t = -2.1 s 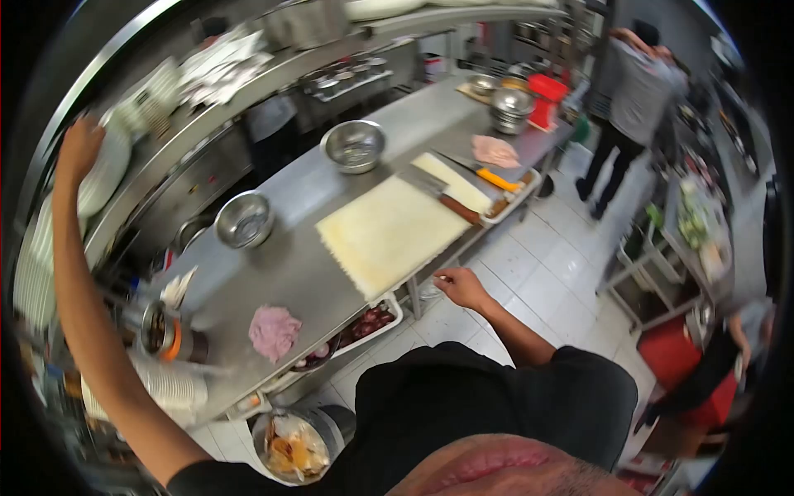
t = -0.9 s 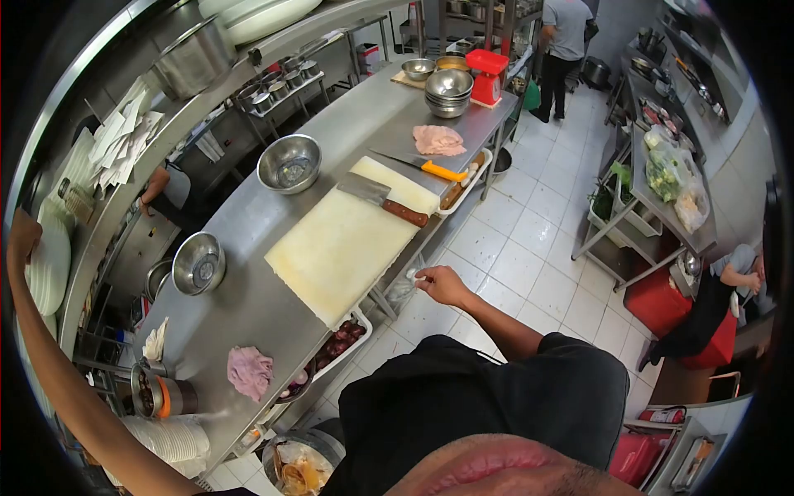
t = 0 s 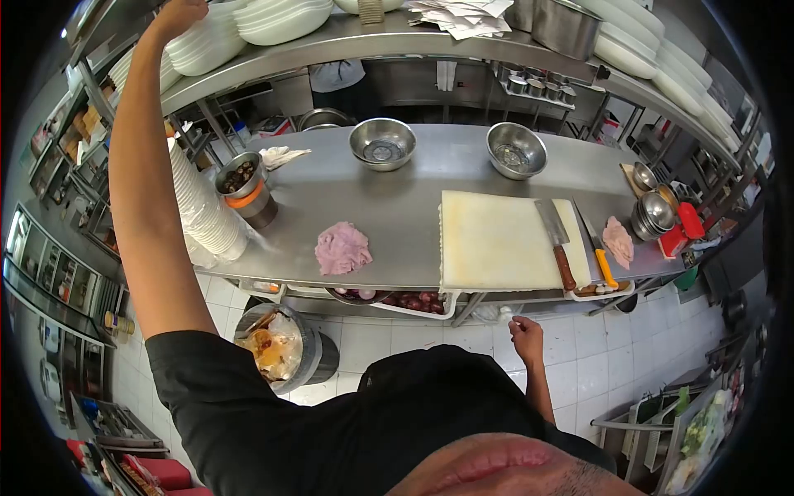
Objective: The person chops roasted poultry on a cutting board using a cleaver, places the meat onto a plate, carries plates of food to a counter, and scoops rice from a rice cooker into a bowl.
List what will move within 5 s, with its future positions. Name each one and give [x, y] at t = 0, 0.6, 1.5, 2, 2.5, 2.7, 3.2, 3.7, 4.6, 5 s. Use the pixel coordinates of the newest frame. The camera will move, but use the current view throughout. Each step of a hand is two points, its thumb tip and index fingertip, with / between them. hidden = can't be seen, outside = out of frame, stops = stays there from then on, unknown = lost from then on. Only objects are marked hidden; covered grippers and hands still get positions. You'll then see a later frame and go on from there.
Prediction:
white square plate: [208, 17] [209, 11] [226, 133] [403, 248] [397, 227] stops
left hand: [197, 10]/[198, 8] [194, 14]/[205, 4] [189, 163]/[191, 142] [410, 269]/[414, 263] [409, 258]/[410, 244] [387, 263]/[383, 246] [346, 258]/[347, 251] [345, 258]/[345, 254] [384, 69]/[369, 57] outside
right hand: [512, 323]/[514, 318] [504, 328]/[506, 324] [521, 323]/[523, 320] [560, 269]/[566, 259] [560, 265]/[563, 253] [560, 265]/[564, 255] [561, 263]/[563, 256] [561, 263]/[560, 258] [560, 265]/[561, 260] [559, 272]/[561, 262]

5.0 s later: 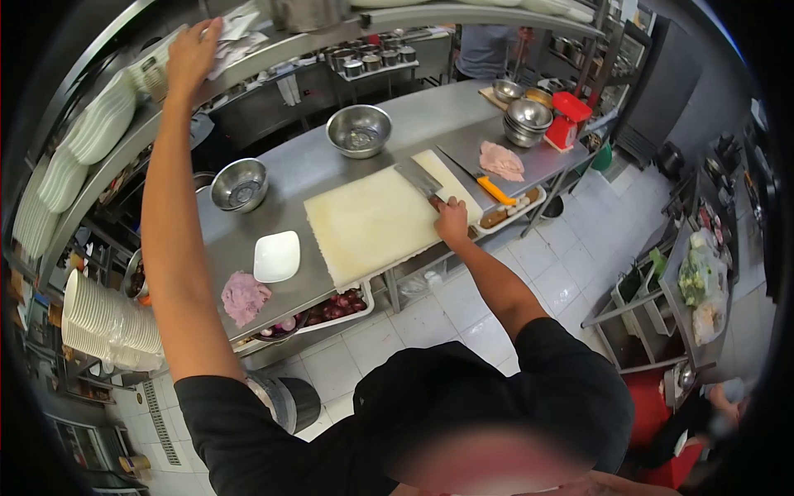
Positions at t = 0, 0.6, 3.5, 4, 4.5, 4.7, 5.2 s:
left hand: [217, 21]/[208, 22] [222, 28]/[210, 38] unknown

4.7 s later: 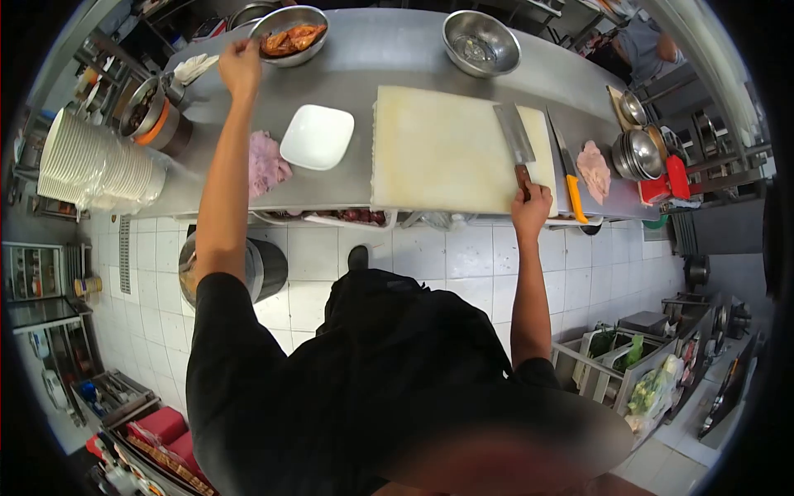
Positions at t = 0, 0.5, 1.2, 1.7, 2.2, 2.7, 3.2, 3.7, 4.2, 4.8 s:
lilac-pink cleaning cloth: [266, 164] [266, 164] [266, 164] [266, 164] [266, 164] [266, 164] [266, 164] [243, 167] [296, 71] [409, 49]
perforated steel colander: [289, 33] [292, 31] [299, 17] [455, 114] [531, 120] [361, 18] [278, 48] [250, 67] stops
roasted half chicken: [292, 40] [292, 41] [299, 26] [423, 106] [473, 139] stops
left hand: [255, 38]/[249, 40] [260, 46]/[259, 52] [266, 37]/[267, 40] [386, 104]/[376, 96] [453, 94]/[465, 78] [324, 42]/[313, 37] [279, 49]/[279, 53] [199, 181]/[200, 182] [207, 178]/[205, 184] [206, 176]/[203, 184]
right hand: [522, 192]/[528, 182] [523, 192]/[529, 184] [521, 191]/[527, 184] [524, 191]/[528, 184] [526, 192]/[527, 179] [523, 191]/[528, 181] [507, 163]/[506, 151] [245, 174]/[253, 157] [296, 64]/[303, 53] [398, 35]/[397, 42]

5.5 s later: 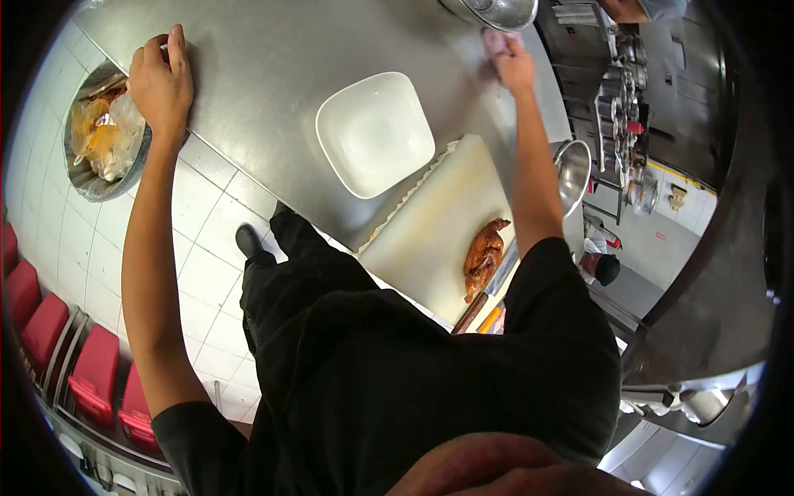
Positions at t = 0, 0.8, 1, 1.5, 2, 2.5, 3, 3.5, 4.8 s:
cleaver with wooden handle: [493, 283] [493, 283] [493, 283] [493, 283] [493, 283] [493, 283] [493, 283] [499, 282] [467, 305]
lilac-pink cleaning cloth: [496, 43] [525, 124] [534, 115] [462, 37] outside [106, 143] outside [210, 1] [210, 1]
left hand: [179, 29]/[168, 39] [181, 29]/[168, 39] [180, 29]/[167, 39] [178, 31]/[168, 40] [167, 39]/[159, 46] [116, 221]/[118, 231] [124, 236]/[125, 236] [235, 253]/[234, 245] [441, 286]/[448, 272]
right hand: [499, 52]/[500, 33] [523, 120]/[516, 122] [526, 103]/[522, 115] [459, 55]/[453, 43] outside [61, 151]/[61, 146] [158, 81]/[141, 35] [470, 327]/[480, 324] [434, 361]/[436, 350]

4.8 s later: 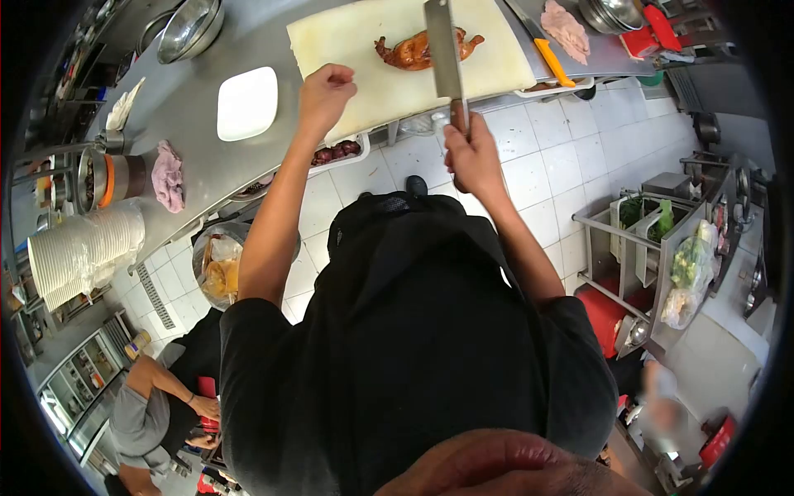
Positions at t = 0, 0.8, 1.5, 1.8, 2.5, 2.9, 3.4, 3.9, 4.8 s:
cleaver with wooden handle: [447, 64] [408, 79] [495, 107] [518, 96] [522, 67] [505, 85] [486, 65] [449, 46] [435, 63]
roasted half chicken: [422, 50] [422, 50] [422, 50] [422, 50] [422, 50] [454, 40] [443, 41] [443, 45] [434, 51]
small roasted chicken offcut: hidden [364, 86] [373, 84] [307, 148] hidden hidden hidden hidden hidden
left hand: [356, 87]/[352, 76] [358, 103]/[344, 84] [371, 85]/[361, 72] [306, 155]/[293, 147] [295, 160]/[287, 151] [450, 64]/[458, 43] [444, 54]/[443, 45] [438, 52]/[440, 43] [409, 59]/[411, 41]
right hand: [449, 128]/[453, 119] [391, 129]/[406, 133] [467, 154]/[471, 162] [489, 142]/[492, 147] [510, 110]/[506, 117] [514, 127]/[507, 137] [503, 98]/[499, 112] [478, 82]/[472, 98] [457, 97]/[456, 108]

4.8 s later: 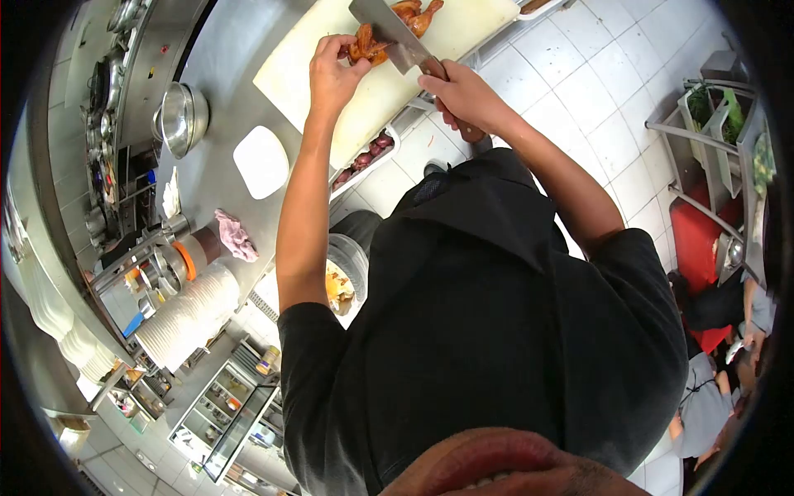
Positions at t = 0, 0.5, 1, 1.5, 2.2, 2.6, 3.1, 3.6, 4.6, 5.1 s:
cleaver with wooden handle: [399, 42] [386, 33] [390, 55] [374, 42] [364, 51] [365, 53] [358, 42] [362, 40] [360, 43] outside
roasted half chicken: [391, 30] [393, 29] [393, 27] [384, 28] [384, 28] [384, 28] [381, 25] [383, 23] [381, 27] [372, 33]
left hand: [364, 59]/[354, 41] [362, 61]/[352, 42] [360, 63]/[350, 45] outside outside [361, 50]/[355, 31] [360, 73]/[358, 58] [355, 75]/[351, 67] stops
right hand: [424, 80]/[434, 87] [406, 73]/[421, 79] [406, 89]/[423, 88] [396, 83]/[410, 81] [396, 97]/[405, 90] [397, 92]/[406, 85] [392, 81]/[411, 78] [391, 81]/[408, 77] [383, 80]/[401, 74] [363, 39]/[391, 5]

